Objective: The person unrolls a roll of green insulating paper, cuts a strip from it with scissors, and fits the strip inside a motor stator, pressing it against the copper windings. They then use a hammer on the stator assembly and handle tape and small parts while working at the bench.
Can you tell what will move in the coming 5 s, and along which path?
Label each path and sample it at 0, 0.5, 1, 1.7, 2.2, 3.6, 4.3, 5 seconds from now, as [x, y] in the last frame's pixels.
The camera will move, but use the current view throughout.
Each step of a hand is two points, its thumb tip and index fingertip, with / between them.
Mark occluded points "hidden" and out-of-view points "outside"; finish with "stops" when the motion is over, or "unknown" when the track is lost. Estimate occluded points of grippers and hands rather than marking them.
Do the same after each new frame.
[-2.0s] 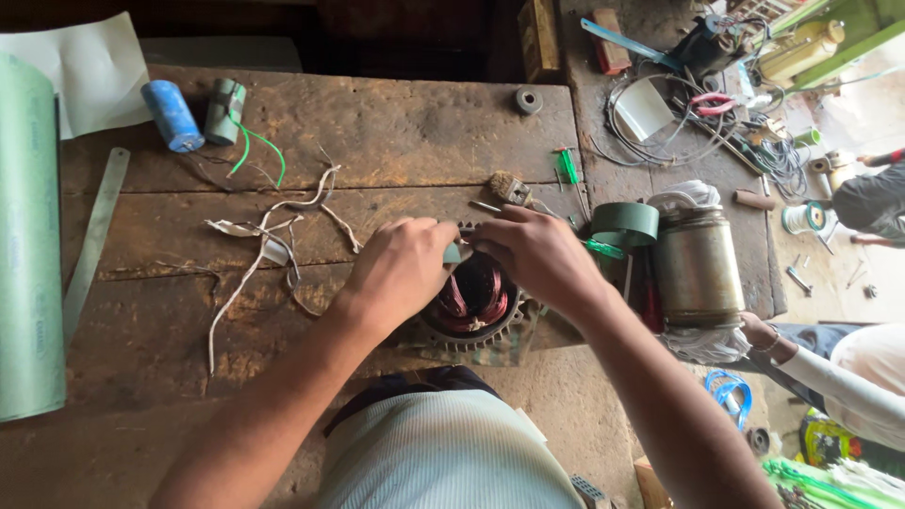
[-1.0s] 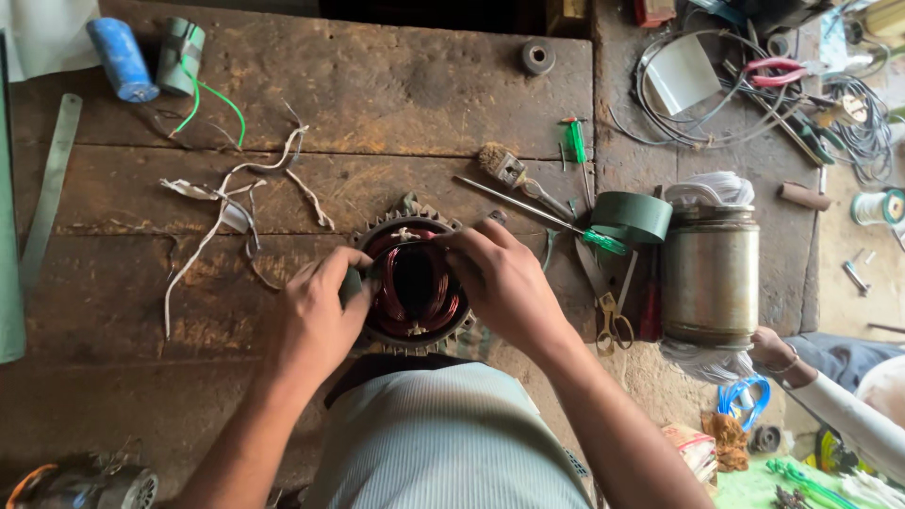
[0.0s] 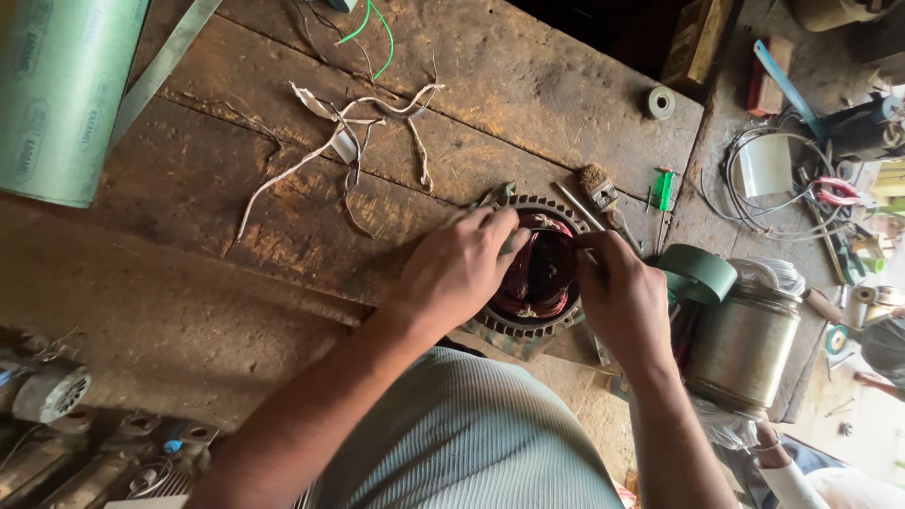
green insulating paper strip: [512, 243] [538, 236] [536, 235] [533, 233] hidden [575, 294] [575, 296] [501, 287]
left hand: [521, 239]/[502, 240] [512, 225]/[511, 233] [521, 225]/[515, 234] [516, 226]/[494, 232] [493, 225]/[477, 223] [503, 319]/[524, 300] [503, 310]/[518, 298] [499, 301]/[473, 276]
right hand: [583, 256]/[582, 241] [583, 242]/[584, 235] [572, 238]/[581, 230] [549, 238]/[572, 234] [530, 229]/[545, 221] [559, 334]/[550, 305] [574, 340]/[561, 312] [547, 324]/[572, 299]

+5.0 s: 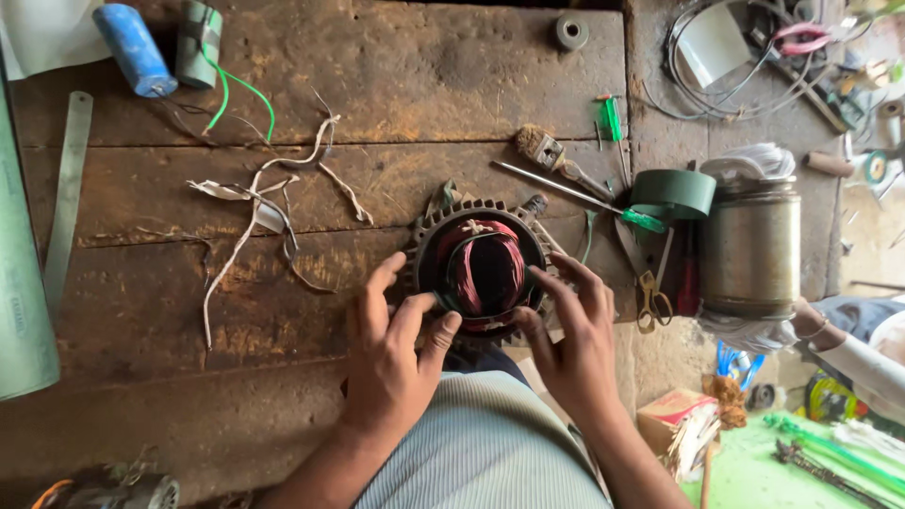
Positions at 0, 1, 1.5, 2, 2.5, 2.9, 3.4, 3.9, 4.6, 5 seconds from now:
motor stator with copper windings: [482, 269] [454, 292] [468, 293] [489, 285] [495, 293] [482, 277] [456, 289] [474, 269] stops
green insulating paper strip: [455, 301] [450, 285] [466, 283] [497, 291] [505, 299] [484, 261] [469, 268] [449, 277] hidden hidden
brass-handled scissors: [646, 283] [646, 283] [646, 283] [646, 283] [646, 283] [646, 283] [646, 283] [646, 283] [630, 276] [631, 269]
left hand: [456, 318]/[425, 299] [426, 341]/[429, 331] [450, 335]/[427, 324] [483, 362]/[495, 351] [490, 365]/[505, 350] [471, 360]/[488, 334] [424, 330]/[411, 307] [433, 317]/[418, 292] [414, 358]/[403, 347] [459, 309]/[448, 281]
right hand: [520, 314]/[536, 279] [494, 363]/[499, 292] [508, 351]/[516, 299] [551, 339]/[541, 310] [570, 345]/[554, 320] [545, 316]/[544, 276] [392, 270]/[396, 154] [566, 277]/[574, 245] [634, 300]/[636, 288] [632, 298]/[631, 299]

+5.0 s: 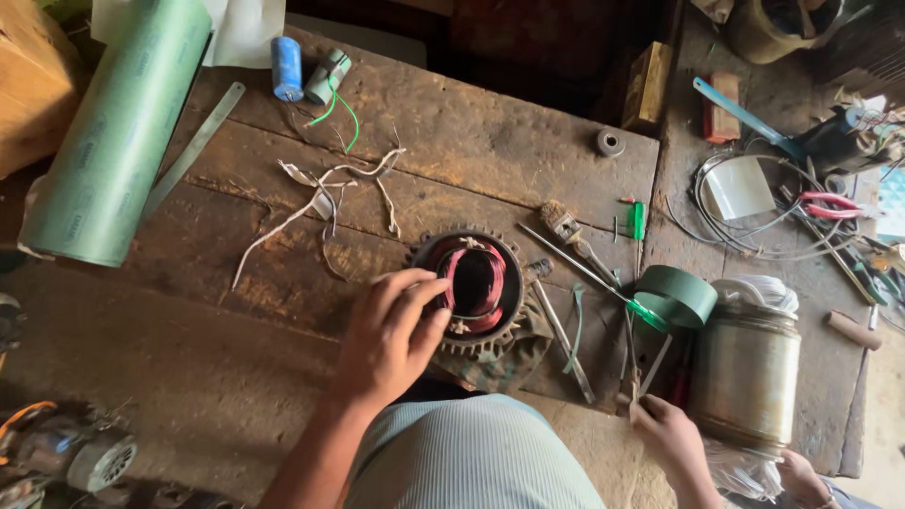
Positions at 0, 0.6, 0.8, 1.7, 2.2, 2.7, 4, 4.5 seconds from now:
motor stator with copper windings: [471, 286] [476, 306] [479, 310] [484, 306] [481, 295] [481, 296] [469, 288] [467, 280]
brass-handled scissors: [631, 373] [520, 354] [515, 355] [507, 368] [546, 410] [525, 395] [624, 342] [624, 342]
red-tipped hammer with wooden handle: [554, 320] [554, 320] [554, 320] [554, 320] [554, 320] [554, 320] [548, 308] [619, 283]
left hand: [443, 312]/[441, 282] [482, 288]/[498, 252] [484, 293]/[497, 255] [494, 308]/[501, 268] [481, 356]/[496, 326] [484, 340]/[491, 327] [465, 368]/[459, 320] [494, 352]/[477, 304]
right hand: [626, 404]/[627, 408] [540, 401]/[536, 442] [533, 390]/[536, 437] [510, 414]/[526, 466] [595, 496]/[621, 508] [574, 481]/[583, 470] [558, 356]/[565, 332] [635, 329]/[628, 311]

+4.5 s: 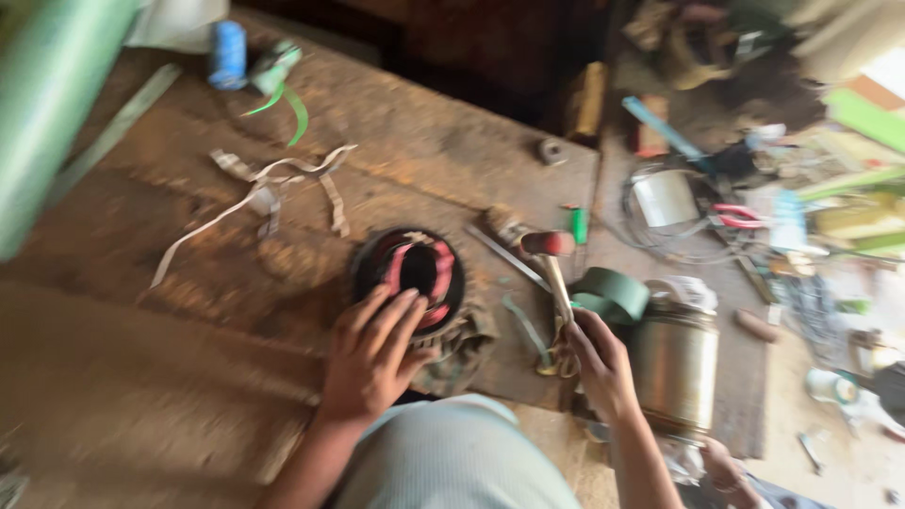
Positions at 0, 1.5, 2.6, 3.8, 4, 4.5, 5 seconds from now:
red-tipped hammer with wooden handle: [557, 283] [510, 345] [609, 227] [535, 354] [588, 300] [537, 287] [530, 309]
left hand: [437, 351]/[419, 302] [412, 306]/[394, 246] [412, 318]/[393, 265] [416, 329]/[416, 299] [413, 320]/[414, 293] stops
right hand: [572, 328]/[566, 311] [562, 335]/[512, 290] [637, 360]/[622, 331] [648, 453]/[643, 446] [653, 414]/[627, 368] [606, 375]/[575, 326] [620, 411]/[592, 353]

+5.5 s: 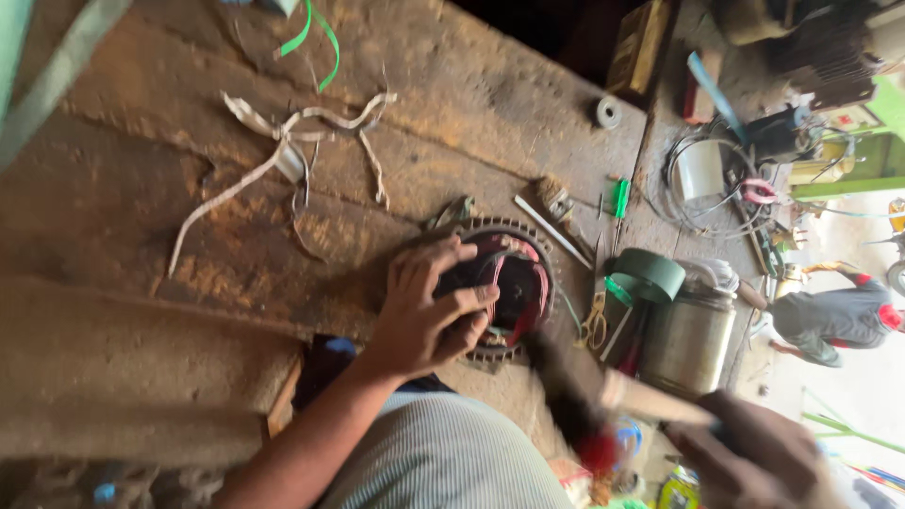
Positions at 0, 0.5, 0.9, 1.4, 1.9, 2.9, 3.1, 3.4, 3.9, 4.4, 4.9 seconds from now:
motor stator with copper windings: [493, 290] [494, 287] [493, 287] [493, 289] [493, 290] [535, 310] [507, 299] [507, 307] [503, 305] [497, 304] [513, 301]
green insulating paper strip: [495, 257] [495, 257] [495, 257] [495, 257] [495, 257] [495, 257] [495, 257] [516, 275] [517, 281] [516, 276] [527, 266]
red-tipped hammer with wooden handle: [622, 396] [556, 310] [541, 297] [641, 313] [599, 291] [735, 423] [489, 356] [642, 398] [457, 411] [551, 449] [443, 364]
left hand: [487, 316]/[494, 291] [483, 314]/[489, 287] [480, 315]/[485, 287] [480, 314]/[486, 285] [478, 316]/[485, 289] [537, 283]/[543, 245] [481, 310]/[487, 275] [471, 330]/[470, 288] [472, 338]/[461, 296] [472, 335]/[468, 296] [468, 293]/[488, 245]
right hand: [681, 425]/[661, 396] [642, 373]/[606, 342] [628, 354]/[593, 336] [685, 369]/[667, 317] [703, 379]/[675, 331] [662, 490]/[680, 450] [509, 464]/[520, 423] outside/[543, 488] outside/[493, 495] outside [442, 473]/[473, 429]

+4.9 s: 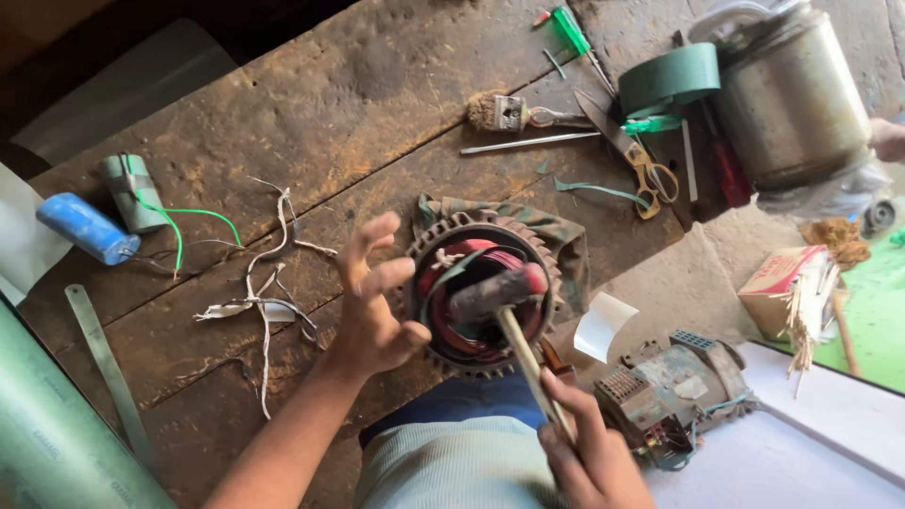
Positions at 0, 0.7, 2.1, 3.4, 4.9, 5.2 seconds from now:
motor stator with copper windings: [481, 294] [488, 295] [479, 295] [466, 309] [475, 297] [475, 270]
green insulating paper strip: [457, 267] [457, 267] [457, 267] [457, 267] hidden [458, 242]
red-tipped hammer with wooden handle: [516, 339] [484, 328] [676, 255] hidden hidden [562, 227]
left hand: [430, 332]/[420, 262] [424, 290]/[445, 254] [434, 282]/[459, 242] [356, 192]/[255, 141] [488, 285]/[453, 239] [473, 334]/[459, 322]
right hand: [584, 433]/[585, 376] [565, 430]/[558, 363] [698, 365]/[698, 315] [436, 144]/[402, 55] [490, 232]/[478, 160] [515, 347]/[494, 286]

